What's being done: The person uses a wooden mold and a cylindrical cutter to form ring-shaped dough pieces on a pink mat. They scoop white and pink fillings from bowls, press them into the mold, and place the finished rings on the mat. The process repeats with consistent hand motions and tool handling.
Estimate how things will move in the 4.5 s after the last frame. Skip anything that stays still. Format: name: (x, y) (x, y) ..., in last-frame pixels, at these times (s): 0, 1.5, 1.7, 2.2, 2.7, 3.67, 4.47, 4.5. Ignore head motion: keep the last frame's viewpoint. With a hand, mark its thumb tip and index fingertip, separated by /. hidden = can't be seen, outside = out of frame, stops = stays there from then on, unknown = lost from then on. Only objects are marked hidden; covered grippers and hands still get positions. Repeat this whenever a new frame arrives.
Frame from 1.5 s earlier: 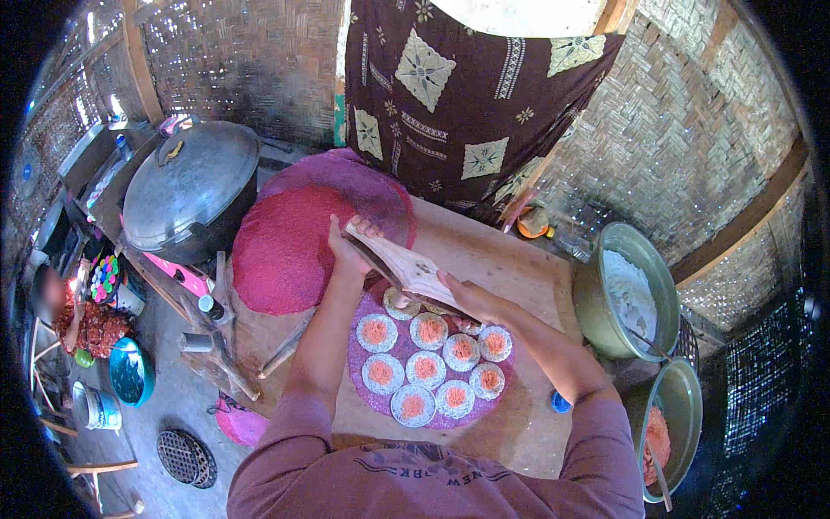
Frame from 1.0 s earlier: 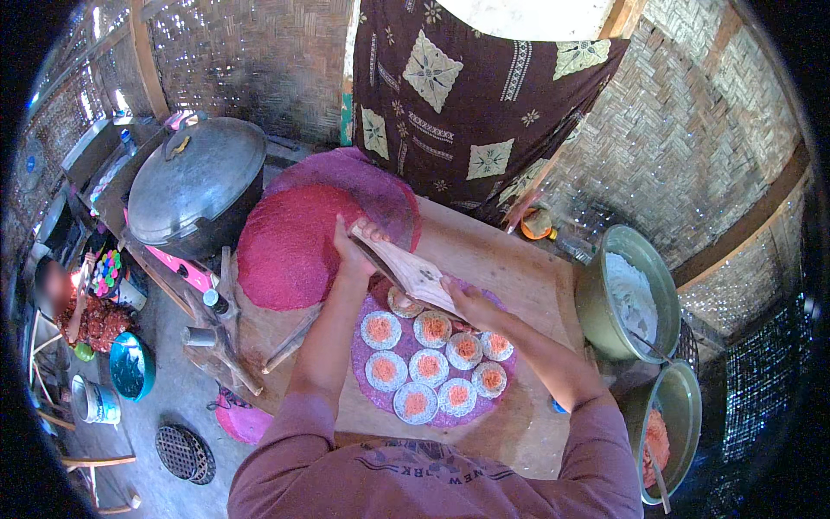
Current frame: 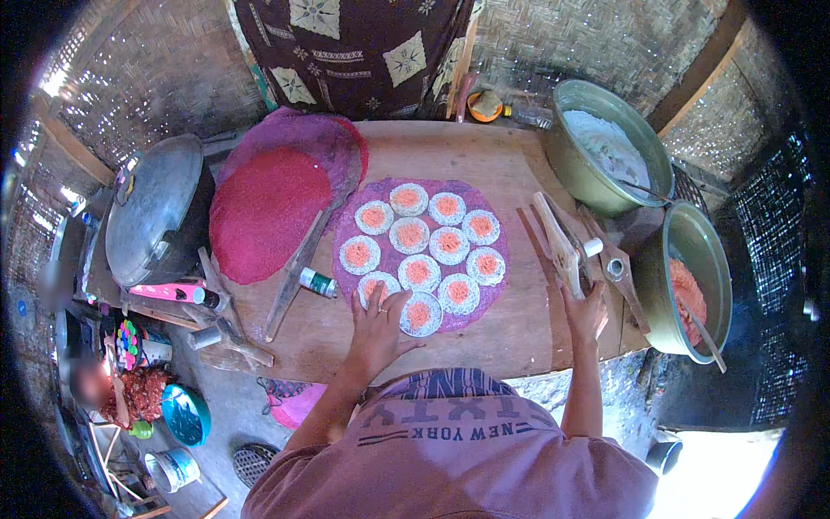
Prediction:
purple mat with filled dough rounds: (420, 256) (420, 256) (420, 256) (420, 256) (420, 256) (422, 257) (435, 180) (439, 172)
white ring mold: (419, 315) (419, 315) (418, 314) (417, 315) (415, 314) (496, 336) stops
left hand: (420, 346)/(406, 294) (336, 310)/(321, 294) (339, 311)/(328, 296) (343, 311)/(335, 299) (347, 311)/(337, 297) (350, 311)/(346, 302) (387, 216)/(385, 220) (390, 209)/(389, 214)
right hand: (563, 288)/(594, 288) (437, 333)/(451, 295) (444, 317)/(450, 299) (436, 298)/(442, 293) (460, 296)/(464, 292) (492, 207)/(492, 209) (476, 134)/(480, 134) (479, 129)/(483, 130)

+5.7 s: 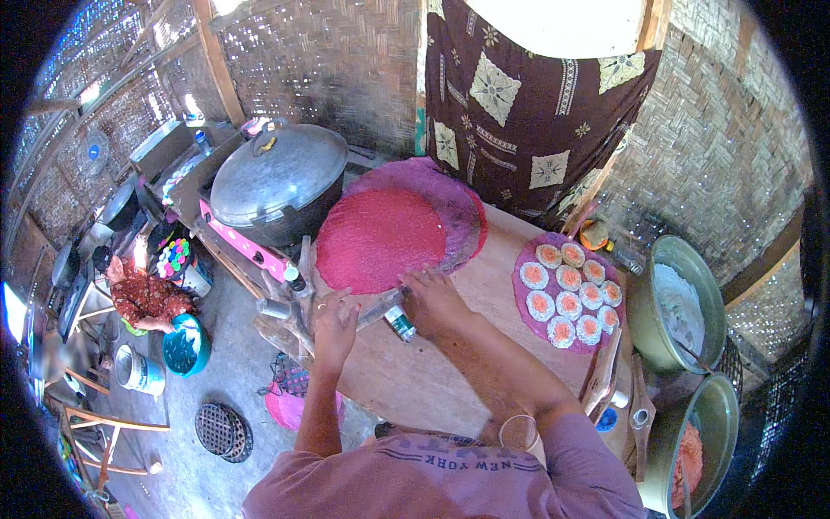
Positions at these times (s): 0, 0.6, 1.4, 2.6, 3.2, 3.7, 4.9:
round pink mesh mat: (380, 240) (382, 235) (484, 345) (494, 352) stops
wooden mold with green cylinder: (384, 310) (526, 345) (619, 371) (501, 349) (504, 388) (533, 352) (533, 284)
wooden plunger with white piston: (380, 305) (530, 340) (629, 361) (495, 332) (558, 372) (534, 458) (542, 334)
wooden spatula for white dough: (690, 356) (690, 356) (690, 356) (690, 356) (690, 356) (690, 356) (679, 338)
left hand: (356, 308)/(347, 290) (386, 287)/(383, 280) (473, 411)/(481, 396) (491, 370)/(500, 344) (520, 396)/(526, 382) (508, 383)/(512, 378) (537, 306)/(529, 277)
right hand: (412, 303)/(409, 288) (538, 371)/(549, 356) (605, 397)/(614, 397) (524, 382)/(539, 355) (539, 360)/(550, 378) (490, 461)/(497, 427) (682, 350)/(690, 350)

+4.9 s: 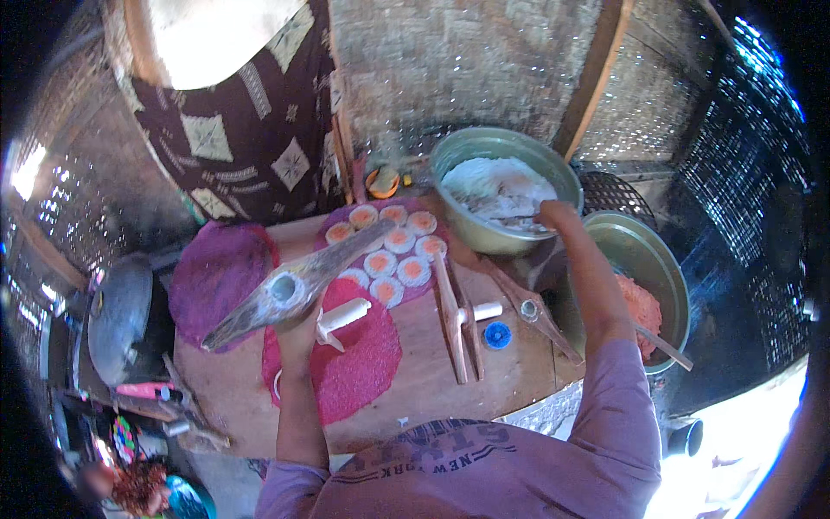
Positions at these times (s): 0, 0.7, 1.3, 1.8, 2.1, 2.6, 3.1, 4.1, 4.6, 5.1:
wooden mold with green cylinder: (290, 288) (306, 292) (268, 302) (343, 294) (379, 279) (364, 258) (329, 296) (261, 323) (243, 284) (250, 270)
wooden plunger with white piston: (331, 322) (334, 339) (316, 338) (302, 315) (292, 298) (276, 266) (239, 322) (192, 354) (196, 337) (202, 322)
wooden spatula for white dough: (521, 214) (435, 413) (541, 192) (518, 201) (506, 209) (485, 235) (358, 303) (271, 364) (230, 282) (281, 290)
left hand: (319, 298)/(297, 280) (321, 299)/(308, 282) (291, 303)/(286, 296) (350, 292)/(343, 284) (374, 265)/(365, 253) (365, 256)/(350, 236) (345, 294)/(323, 269) (259, 315)/(246, 303) (257, 277)/(232, 274) (263, 270)/(237, 260)
right hand: (536, 221)/(547, 214) (478, 415)/(459, 402) (576, 214)/(563, 200) (532, 213)/(529, 210) (526, 223)/(522, 220) (550, 239)/(531, 238) (416, 311)/(384, 286) (344, 367)/(312, 339) (297, 339)/(270, 303) (326, 330)/(313, 300)

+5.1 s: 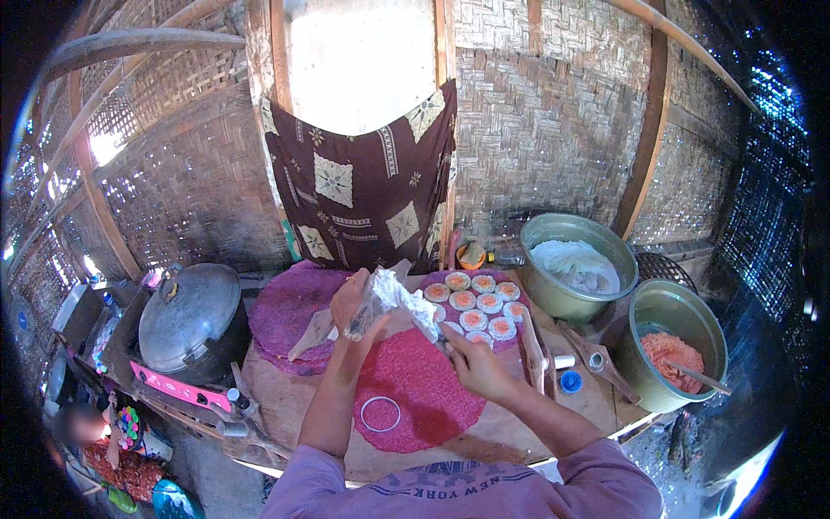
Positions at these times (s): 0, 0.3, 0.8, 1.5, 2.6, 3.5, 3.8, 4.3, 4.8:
wooden mold with green cylinder: (377, 297) (378, 291) (326, 299) (388, 387) (374, 390) (376, 386) (390, 386) (383, 397) (371, 385)
wooden plunger with white piston: (315, 333) (327, 333) (353, 345) (477, 357) (398, 355) (378, 369) (389, 370) (384, 382) (375, 369)
wooden spatula for white dough: (420, 311) (438, 303) (586, 270) (605, 287) stops
left hand: (389, 300)/(368, 286) (393, 291)/(372, 281) (337, 297)/(330, 284) (401, 388)/(395, 369) (275, 313)/(321, 299) (296, 352)/(317, 351) (309, 359)/(330, 358) (306, 370)/(325, 366) (293, 348)/(309, 353)
right hand: (449, 352)/(441, 326) (464, 339)/(454, 320) (594, 272)/(595, 265) (496, 346)/(468, 341) (443, 346)/(429, 414) (395, 360)/(409, 392) (406, 361)/(425, 392) (402, 376)/(417, 406) (396, 350)/(392, 387)

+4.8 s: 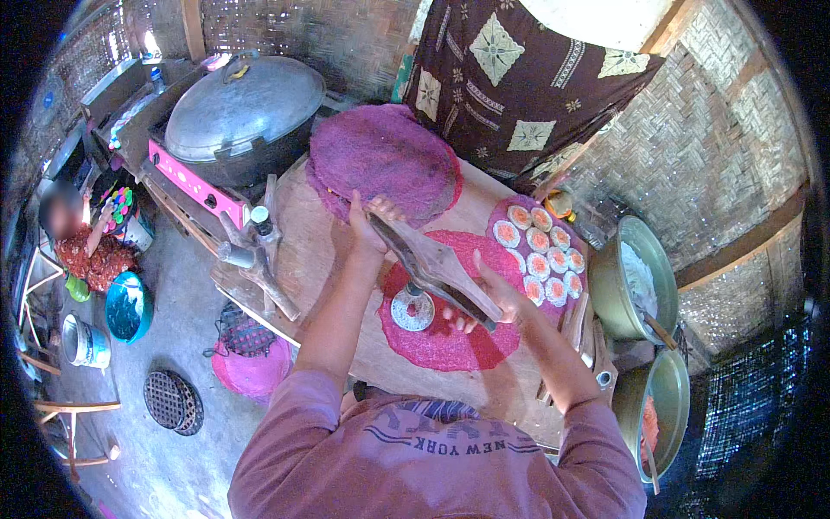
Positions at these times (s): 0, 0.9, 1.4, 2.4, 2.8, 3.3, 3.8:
white ring mold: (412, 310) (412, 310) (436, 324) (442, 340) stops
wooden mold with green cylinder: (423, 275) (358, 304) (332, 329) (452, 316) (450, 312) (461, 332) (449, 311)
wooden plunger with white piston: (437, 261) (377, 310) (358, 345) (463, 303) (464, 300) (471, 321) (461, 302)
left hand: (354, 189)/(372, 204) (265, 177)/(298, 253) (258, 234)/(319, 309) (378, 228)/(405, 248) (389, 227)/(406, 251) (400, 253)/(417, 274) (395, 229)/(411, 252)
right hand: (476, 255)/(443, 289) (414, 333)/(420, 283) (435, 353)/(449, 297) (492, 307)/(485, 348) (490, 306)/(498, 346) (498, 326)/(507, 365) (485, 313)/(489, 346)

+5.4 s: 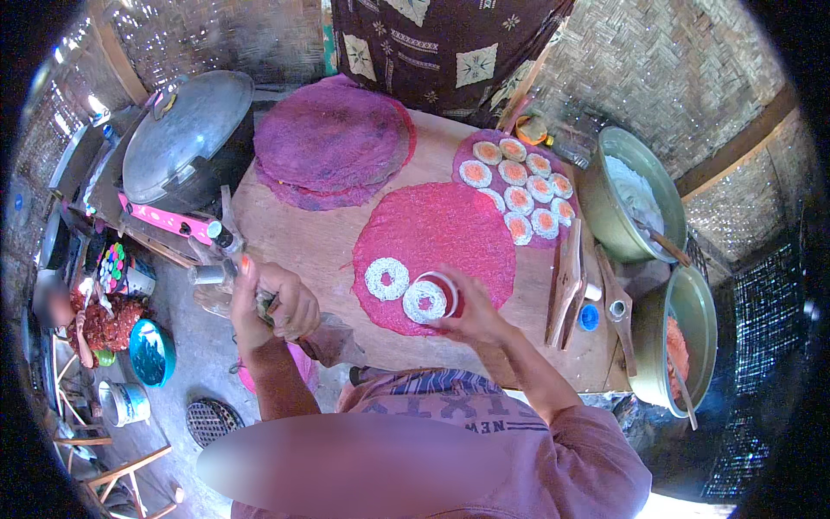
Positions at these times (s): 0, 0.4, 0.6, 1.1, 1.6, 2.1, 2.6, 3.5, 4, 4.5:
white ring mold: (436, 295) (467, 290) stops
wooden mold with green cylinder: (301, 330) (313, 312) (324, 313) (427, 325) (529, 295) (489, 251) (536, 106) (580, 182) (544, 164) (522, 175)
wooden plunger with white piston: (327, 337) (335, 320) (348, 316) (436, 308) (564, 310) (692, 302) (603, 167) (517, 148) (460, 140) (437, 156)
wooden spatula for white dough: (663, 241) (663, 241) (663, 241) (663, 241) (663, 241) (663, 241) (663, 241) (649, 171) (589, 213) (615, 242)
left hand: (233, 253)/(267, 318) (230, 246)/(291, 291) (214, 235)/(277, 269) (461, 335)/(468, 326) (526, 335)/(535, 330) (500, 286)/(506, 263) (583, 129)/(570, 114) (602, 209)/(597, 180) (556, 167)/(553, 149) (539, 185)/(539, 165)
right hand: (439, 327)/(441, 272) (470, 318)/(472, 265) (456, 322)/(459, 274) (494, 339)/(487, 331) (554, 392)/(524, 343) (725, 241)/(719, 227) (647, 195)/(648, 193) (649, 232)/(664, 205) (609, 259)/(592, 246) (629, 292)/(631, 255)

